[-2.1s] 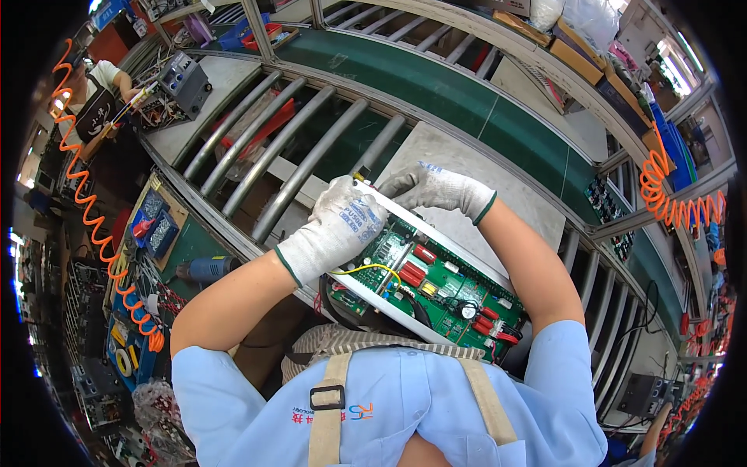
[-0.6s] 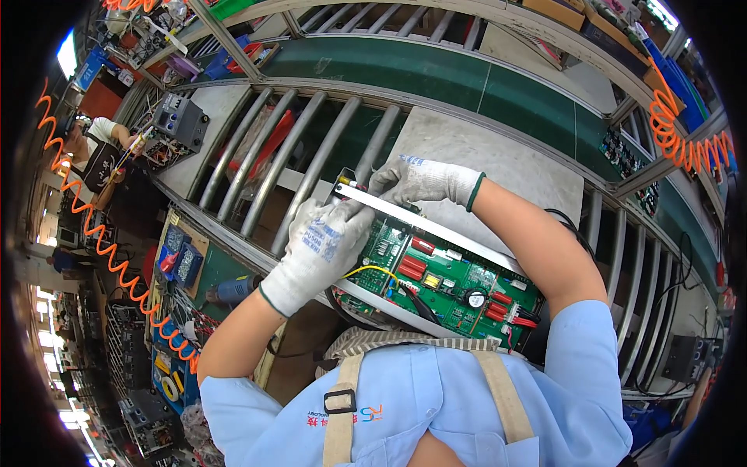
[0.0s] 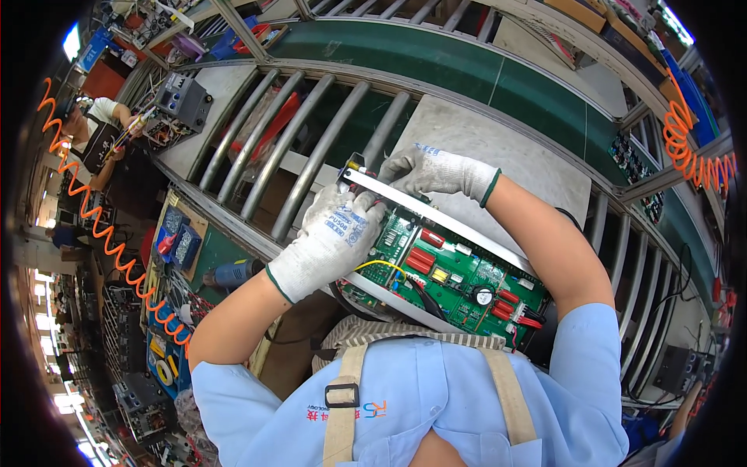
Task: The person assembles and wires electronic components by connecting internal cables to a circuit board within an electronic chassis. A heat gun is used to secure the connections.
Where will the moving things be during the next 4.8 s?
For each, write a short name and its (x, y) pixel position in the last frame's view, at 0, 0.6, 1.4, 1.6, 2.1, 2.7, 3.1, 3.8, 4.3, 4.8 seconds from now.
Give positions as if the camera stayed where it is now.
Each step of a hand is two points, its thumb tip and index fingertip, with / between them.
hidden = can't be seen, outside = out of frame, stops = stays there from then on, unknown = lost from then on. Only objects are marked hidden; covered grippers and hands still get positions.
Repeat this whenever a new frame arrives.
thin red internal wire: hidden hidden hidden hidden hidden hidden hidden (384, 140) (402, 125) (397, 138)
left hand: (374, 226)/(377, 205) (378, 227)/(379, 209) (386, 222)/(389, 211) (386, 220)/(393, 207) (378, 225)/(383, 207) (382, 223)/(381, 209) (386, 223)/(379, 215) (374, 177)/(371, 165) (390, 187)/(398, 177) (387, 194)/(385, 179)
right hand: (387, 200)/(381, 190) (391, 198)/(384, 190) (413, 197)/(403, 191) (411, 196)/(401, 190) (403, 196)/(393, 190) (406, 200)/(393, 189) (405, 201)/(397, 188) (401, 153)/(399, 145) (428, 134)/(431, 133) (409, 165)/(410, 159)

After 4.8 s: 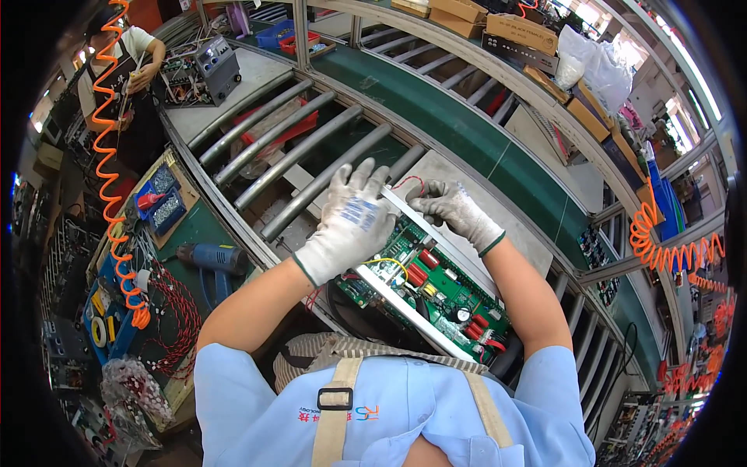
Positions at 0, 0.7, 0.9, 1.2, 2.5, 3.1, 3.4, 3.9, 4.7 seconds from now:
thin red internal wire: (409, 179) (408, 180) (391, 212) hidden (347, 194) hidden hidden hidden hidden
left hand: (386, 225)/(387, 211) (390, 209)/(395, 189) (369, 214)/(372, 202) (395, 206)/(400, 194) (330, 218)/(327, 209) (330, 221)/(328, 215) (343, 214)/(345, 212) (252, 324)/(247, 317) (212, 338)/(209, 345)
right hand: (412, 205)/(412, 201) (423, 189)/(412, 180) (450, 179)/(444, 166) (398, 222)/(398, 202) (438, 224)/(439, 225) (435, 226)/(437, 227) (439, 222)/(443, 221) (451, 191)/(450, 174) (517, 139)/(516, 130)

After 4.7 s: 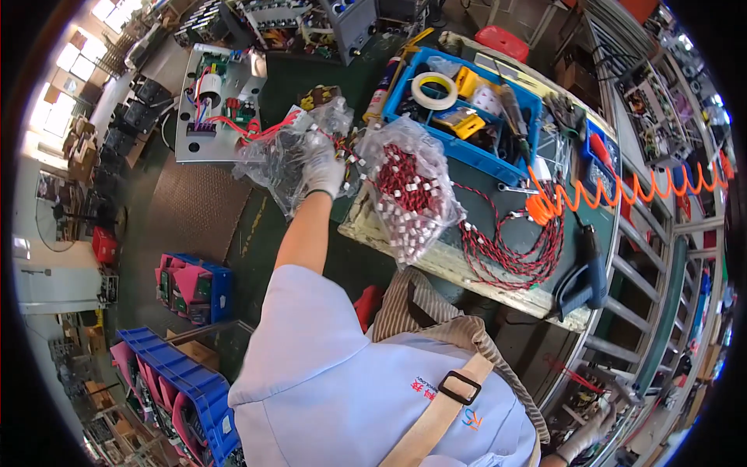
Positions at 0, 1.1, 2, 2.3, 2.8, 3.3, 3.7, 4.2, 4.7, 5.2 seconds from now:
long red-black twisted cable: hidden hidden hidden (492, 304) (443, 260) (517, 207) (498, 358) (498, 418) (470, 425) (496, 407)
short red-black twisted cable: hidden hidden (379, 215) hidden hidden hidden (416, 243) (470, 332) (444, 360) (440, 372)
multicolored twisted cable with white connectors: (341, 146) (433, 186) (382, 148) (499, 271) (466, 209) (417, 108) (382, 312) (527, 331) (499, 353) (475, 349)
left hand: (340, 155)/(330, 152) (434, 198)/(417, 185) (406, 185)/(425, 184) (482, 279)/(487, 264) (457, 213)/(461, 203) (441, 147)/(453, 143) (368, 305)/(393, 315) (512, 350)/(490, 353) (484, 381)/(475, 382) (466, 376)/(465, 378)
right hand: (610, 409)/(617, 403) (547, 339)/(547, 333) (516, 342)/(518, 336) (473, 364)/(479, 356) (421, 399)/(428, 395) (467, 403)/(466, 386) (484, 366)/(466, 333) (433, 423)/(433, 407) (488, 398)/(500, 391) (453, 396)/(470, 395)

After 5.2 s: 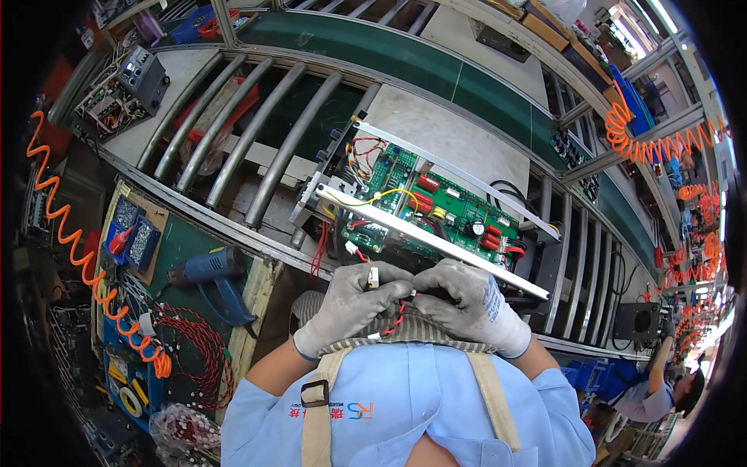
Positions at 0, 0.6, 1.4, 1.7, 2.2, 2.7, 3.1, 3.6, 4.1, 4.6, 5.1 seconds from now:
long red-black twisted cable: (416, 294) (519, 258) (522, 265) (506, 253) (501, 295) (418, 325) (454, 184) stops
short red-black twisted cable: (397, 315) (295, 236) (295, 237) (277, 225) (379, 223) (306, 208) (321, 160) (445, 250) (434, 268) (433, 152) (387, 278)
multicolored twisted cable with white connectors: (373, 278) (295, 231) (290, 235) (273, 214) (375, 248) (295, 211) (336, 197) (413, 291) (371, 289) (316, 162) (490, 230)
left hand: (402, 288)/(408, 282) (324, 220)/(321, 195) (320, 226)/(322, 201) (298, 205)/(300, 190) (363, 246)/(400, 227) (325, 225)/(338, 213) (348, 199)/(353, 187) (404, 283)/(434, 261) (411, 273)/(418, 249) (343, 142)/(361, 133) (327, 194)/(360, 198)
right hand: (420, 305)/(420, 288) (428, 231)/(430, 222) (419, 237)/(422, 228) (405, 218)/(403, 215) (550, 352)/(558, 340) (451, 261)/(451, 241) (486, 243)/(495, 216) (464, 236)/(441, 226) (443, 288)/(438, 257) (422, 253)/(400, 246) (473, 226)/(456, 204)

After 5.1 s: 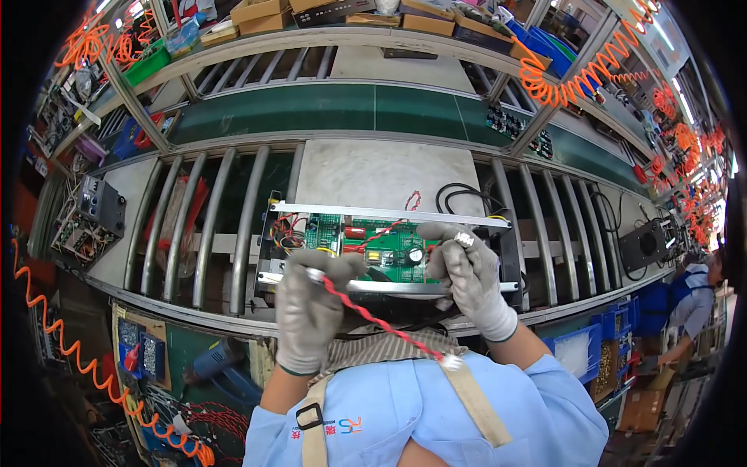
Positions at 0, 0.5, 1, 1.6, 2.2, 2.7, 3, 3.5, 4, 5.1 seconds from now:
short red-black twisted cable: (379, 322) (426, 337) (429, 340) (322, 322) (314, 332) (332, 322) (326, 309) hidden hidden (306, 310)
multicolored twisted cable with white connectors: (462, 241) (400, 291) (390, 284) (457, 200) (441, 206) (445, 199) (433, 186) (393, 230) (389, 214) (394, 234)
left hand: (299, 269)/(331, 261) (400, 274)/(403, 281) (403, 281)/(397, 268) (288, 243)/(299, 238) (283, 249)/(292, 243) (297, 244)/(307, 241) (285, 236)/(295, 232) (367, 263)/(364, 240) (416, 258)/(416, 250) (306, 207)/(300, 195)
right hand: (443, 244)/(422, 229) (419, 294)/(398, 250) (422, 289)/(400, 255) (404, 234)/(403, 224) (401, 250)/(401, 248) (414, 239)/(411, 233) (393, 238)/(388, 234) (428, 240)/(422, 220) (419, 223)/(421, 216) (440, 249)/(431, 242)

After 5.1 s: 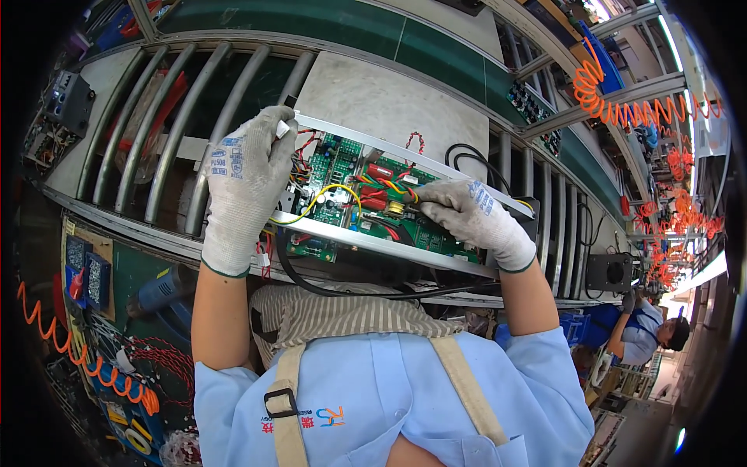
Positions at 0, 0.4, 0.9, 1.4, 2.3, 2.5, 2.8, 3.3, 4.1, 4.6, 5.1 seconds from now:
short red-black twisted cable: (268, 245) (280, 270) hidden hidden hidden hidden hidden hidden (388, 333) (388, 310) (388, 231)
multicolored twisted cable with white connectors: (391, 186) (402, 188) (425, 209) (438, 209) hidden hidden hidden hidden hidden hidden hidden
red plastic stool: hidden hidden hidden hidden (335, 381) (330, 366) (292, 350) hidden hidden hidden hidden
left hand: (292, 129)/(288, 114) (312, 144)/(310, 126) (353, 184)/(363, 156) (395, 209)/(402, 167) (332, 355)/(329, 355) (330, 344)/(332, 345) (308, 314)/(310, 314) (278, 296)/(278, 296) (391, 357)/(388, 349) (351, 326)/(349, 319) (287, 221)/(281, 214)
right hand: (424, 209)/(415, 198) (440, 223)/(445, 209) (468, 251)/(479, 235) (506, 234)/(512, 208) (583, 161)/(579, 135) (557, 195)/(557, 171) (503, 223)/(515, 198) (391, 313)/(394, 306) (381, 321)/(380, 313) (359, 310)/(357, 304) (373, 213)/(375, 205)

